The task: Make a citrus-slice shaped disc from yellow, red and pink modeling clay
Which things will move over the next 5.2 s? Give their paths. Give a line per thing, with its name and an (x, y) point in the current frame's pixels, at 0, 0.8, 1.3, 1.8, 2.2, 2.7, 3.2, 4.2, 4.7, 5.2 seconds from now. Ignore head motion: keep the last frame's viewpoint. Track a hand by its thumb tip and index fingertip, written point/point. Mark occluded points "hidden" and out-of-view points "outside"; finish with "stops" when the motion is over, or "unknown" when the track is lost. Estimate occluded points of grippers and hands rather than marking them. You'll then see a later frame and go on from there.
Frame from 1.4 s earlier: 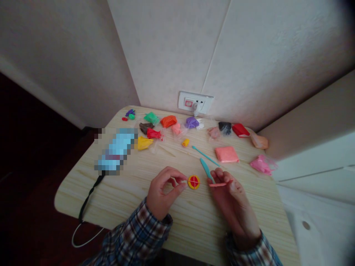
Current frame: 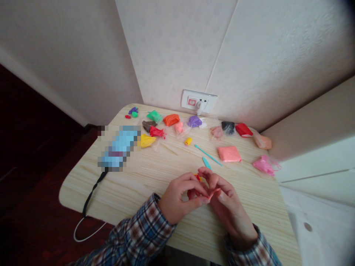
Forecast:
thin pink clay strip: (214, 194) (218, 189) (219, 189) (214, 193) (213, 192) (210, 186) (215, 197) (191, 183) (193, 185) (190, 180)
left hand: (213, 200)/(209, 201) (195, 184)/(198, 186) (195, 185)/(199, 186) (215, 203)/(212, 197) (214, 200)/(210, 198) (204, 188)/(203, 187) (218, 209)/(213, 198) (195, 181)/(191, 190) (194, 181)/(193, 188) (191, 176)/(191, 184)
right hand: (219, 190)/(211, 191) (228, 183)/(221, 181) (228, 182)/(220, 182) (217, 185)/(214, 193) (219, 187)/(212, 192) (221, 184)/(215, 189) (213, 195)/(210, 199) (226, 181)/(215, 173) (225, 180)/(215, 175) (225, 179)/(217, 177)

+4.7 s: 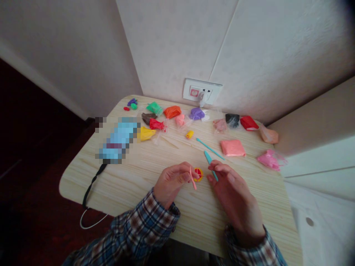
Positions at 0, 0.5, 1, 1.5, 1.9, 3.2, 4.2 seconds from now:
thin pink clay strip: (192, 179) (190, 174) (189, 176) (206, 184) (205, 185) (191, 180) (210, 190)
left hand: (194, 175)/(192, 182) (191, 170)/(191, 178) (192, 173)/(189, 178) (209, 185)/(206, 194) (208, 185)/(206, 194) (193, 178)/(192, 183) (213, 198)/(208, 188)
right hand: (227, 175)/(217, 169) (227, 174)/(218, 171) (227, 174)/(219, 173) (214, 182)/(204, 178) (208, 184)/(205, 184) (221, 176)/(214, 178) (213, 186)/(212, 189)

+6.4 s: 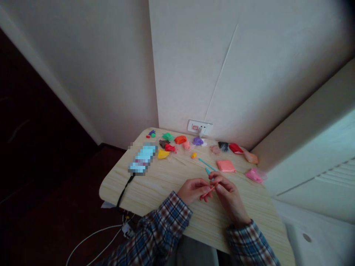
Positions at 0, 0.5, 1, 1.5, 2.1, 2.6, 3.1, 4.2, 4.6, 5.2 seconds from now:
thin pink clay strip: (211, 188) (187, 177) (195, 154) (196, 156) (198, 162) stops
left hand: (213, 189)/(212, 191) (193, 174)/(190, 175) (197, 152)/(194, 153) (198, 155)/(195, 156) (200, 162)/(200, 163) (202, 165)/(202, 161) (200, 162)/(199, 163) (201, 163)/(200, 160) (202, 163)/(199, 164) (202, 164)/(200, 162)
right hand: (215, 185)/(212, 185) (217, 173)/(211, 170) (210, 152)/(205, 151) (210, 158)/(207, 155) (201, 165)/(200, 165) (203, 166)/(201, 167) (200, 166)/(199, 162) (203, 165)/(202, 164) stops

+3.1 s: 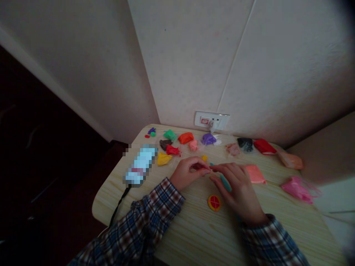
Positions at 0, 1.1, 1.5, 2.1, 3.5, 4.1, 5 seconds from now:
left hand: (211, 172)/(210, 172) (213, 173)/(211, 167) (214, 173)/(211, 173) (214, 174)/(212, 169) (215, 175)/(210, 175) (216, 177)/(212, 175) (216, 179)/(212, 174)
right hand: (212, 178)/(211, 171) (216, 176)/(215, 175) (214, 177)/(214, 174) (217, 175)/(216, 175) (214, 177)/(213, 177) (215, 177)/(215, 178) (216, 177)/(215, 179)

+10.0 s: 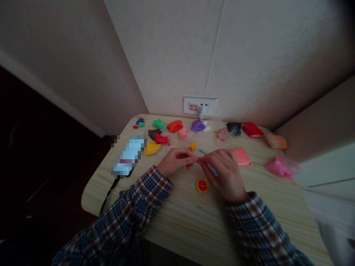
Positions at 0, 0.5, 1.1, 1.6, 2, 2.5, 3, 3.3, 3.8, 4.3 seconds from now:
thin pink clay strip: (197, 160) (195, 157) (193, 152) (185, 162) (186, 160) hidden hidden hidden (179, 159) (181, 158)
left hand: (201, 159)/(195, 163) (199, 157)/(195, 157) (193, 151)/(191, 154) (186, 160)/(183, 160) (185, 159)/(184, 160) (183, 159)/(183, 160) (184, 159)/(184, 160) (179, 159)/(179, 159) stops
right hand: (200, 163)/(200, 164) (204, 159)/(203, 161) (202, 157)/(202, 158) (204, 154)/(203, 155) (203, 153)/(202, 153) (208, 152)/(207, 153) stops

